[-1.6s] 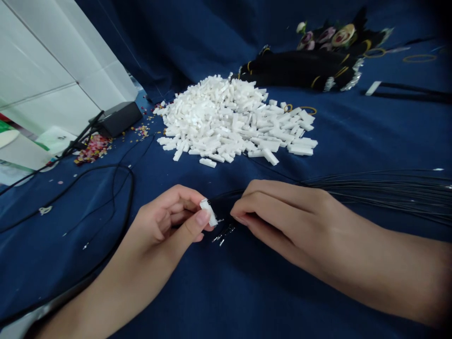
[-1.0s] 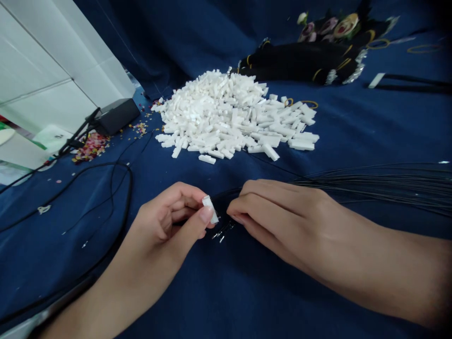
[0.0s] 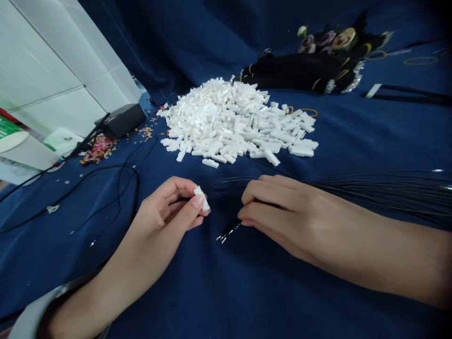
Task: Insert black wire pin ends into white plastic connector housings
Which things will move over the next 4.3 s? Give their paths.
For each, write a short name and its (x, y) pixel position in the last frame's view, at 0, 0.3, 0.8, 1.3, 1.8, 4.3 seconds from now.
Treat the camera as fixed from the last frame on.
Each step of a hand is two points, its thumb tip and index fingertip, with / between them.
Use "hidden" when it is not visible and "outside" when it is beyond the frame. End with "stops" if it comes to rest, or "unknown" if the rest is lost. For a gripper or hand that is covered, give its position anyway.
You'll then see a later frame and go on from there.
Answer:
white plastic connector housing: (202, 199) (205, 202) (208, 207) (209, 209) (210, 210) (178, 187)
bunch of thin black wires: (237, 180) (236, 183) (237, 190) (236, 191) (238, 193) (240, 142)
left hand: (206, 192)/(203, 198) (209, 194)/(209, 199) (213, 203)/(211, 205) (213, 201)/(213, 207) (215, 205)/(212, 209) (200, 188)/(194, 177)
right hand: (256, 215)/(242, 219) (250, 213)/(244, 228) (252, 205)/(242, 213) (260, 210)/(244, 215) (263, 217)/(246, 225) unknown

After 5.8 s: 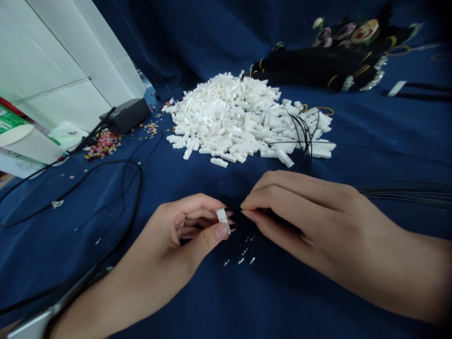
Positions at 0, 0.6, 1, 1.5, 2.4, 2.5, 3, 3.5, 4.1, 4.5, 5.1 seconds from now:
white plastic connector housing: (223, 220) (223, 221) (224, 220) (226, 220) (221, 215) (218, 210) (220, 216) (224, 218) (223, 219) (223, 218) (227, 221)
bunch of thin black wires: (305, 155) (307, 154) (309, 155) (310, 153) (314, 153) (313, 154) (315, 152) (315, 154) (317, 151) (318, 153) (318, 156)
left hand: (235, 222)/(235, 225) (236, 222)/(238, 224) (236, 221)/(238, 226) (233, 223)/(241, 230) (227, 221)/(235, 226) (226, 218)/(231, 220) (228, 219)/(238, 217) (235, 226)/(242, 221) (234, 226)/(238, 222) (233, 223)/(234, 225) (238, 230)/(240, 238)
right hand: (257, 211)/(250, 218) (253, 209)/(249, 216) (253, 204)/(249, 214) (254, 207)/(250, 217) (270, 234)/(265, 238) (268, 234)/(270, 243) (272, 206)/(258, 221) (256, 209)/(256, 226) (266, 205)/(254, 214) (270, 212)/(249, 218) (272, 209)/(251, 221)

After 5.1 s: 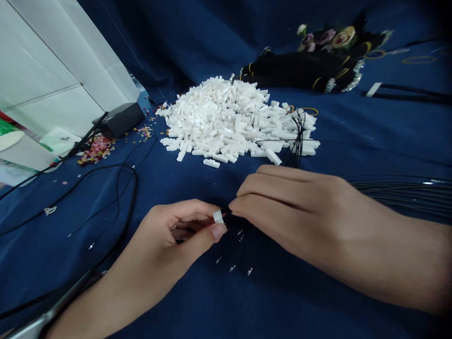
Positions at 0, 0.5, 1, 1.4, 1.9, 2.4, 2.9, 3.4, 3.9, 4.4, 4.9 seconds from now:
white plastic connector housing: (218, 218) (211, 211) (214, 214) (214, 215) (215, 217) (215, 218) (215, 218) (216, 220) (211, 209) (212, 216) (213, 219)
left hand: (229, 227)/(230, 234) (221, 218)/(224, 217) (226, 226)/(228, 214) (225, 224)/(226, 211) (223, 221)/(227, 213) (224, 227)/(227, 225) (226, 225)/(227, 231) (228, 227)/(230, 232) (219, 217)/(223, 212) (219, 217)/(216, 214) (221, 223)/(217, 217)
right hand: (256, 204)/(240, 217) (272, 214)/(275, 225) (259, 210)/(263, 225) (253, 206)/(256, 220) (252, 204)/(250, 213) (272, 209)/(265, 230) (265, 208)/(248, 222) (256, 214)/(242, 225) unknown

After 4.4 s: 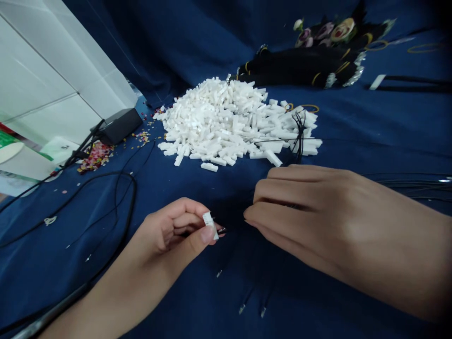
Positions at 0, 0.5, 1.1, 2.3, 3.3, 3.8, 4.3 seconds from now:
white plastic connector housing: (210, 224) (211, 227) (211, 227) (203, 214) (205, 218) stops
bunch of thin black wires: (299, 151) (298, 158) (298, 160) (281, 166) (290, 160) stops
left hand: (217, 226)/(214, 222) (219, 232)/(215, 225) (219, 229)/(216, 231) (212, 214)/(206, 215) (214, 218)/(209, 217) stops
right hand: (270, 213)/(268, 233) (267, 221)/(258, 235) (262, 221)/(267, 239) (249, 233)/(249, 242) unknown

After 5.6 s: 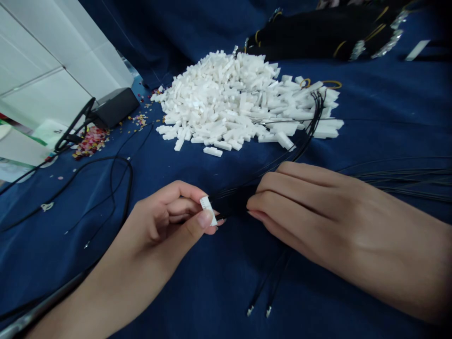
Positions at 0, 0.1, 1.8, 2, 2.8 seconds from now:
bunch of thin black wires: (300, 151) (301, 150) (310, 128) (297, 151) (310, 143)
right hand: (265, 207)/(251, 214) (265, 208)/(251, 214) (266, 232)/(263, 235) (274, 272)/(276, 272) unknown

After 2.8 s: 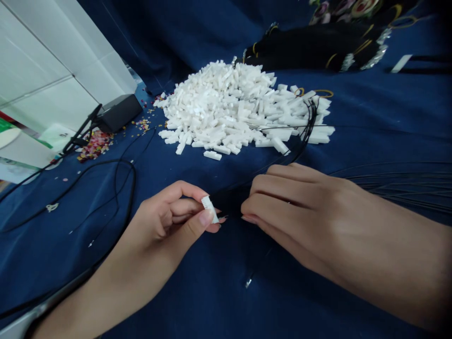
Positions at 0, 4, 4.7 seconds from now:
white plastic connector housing: (210, 209) (389, 60) (389, 60)
white plastic connector housing: hidden (235, 211) (221, 195)

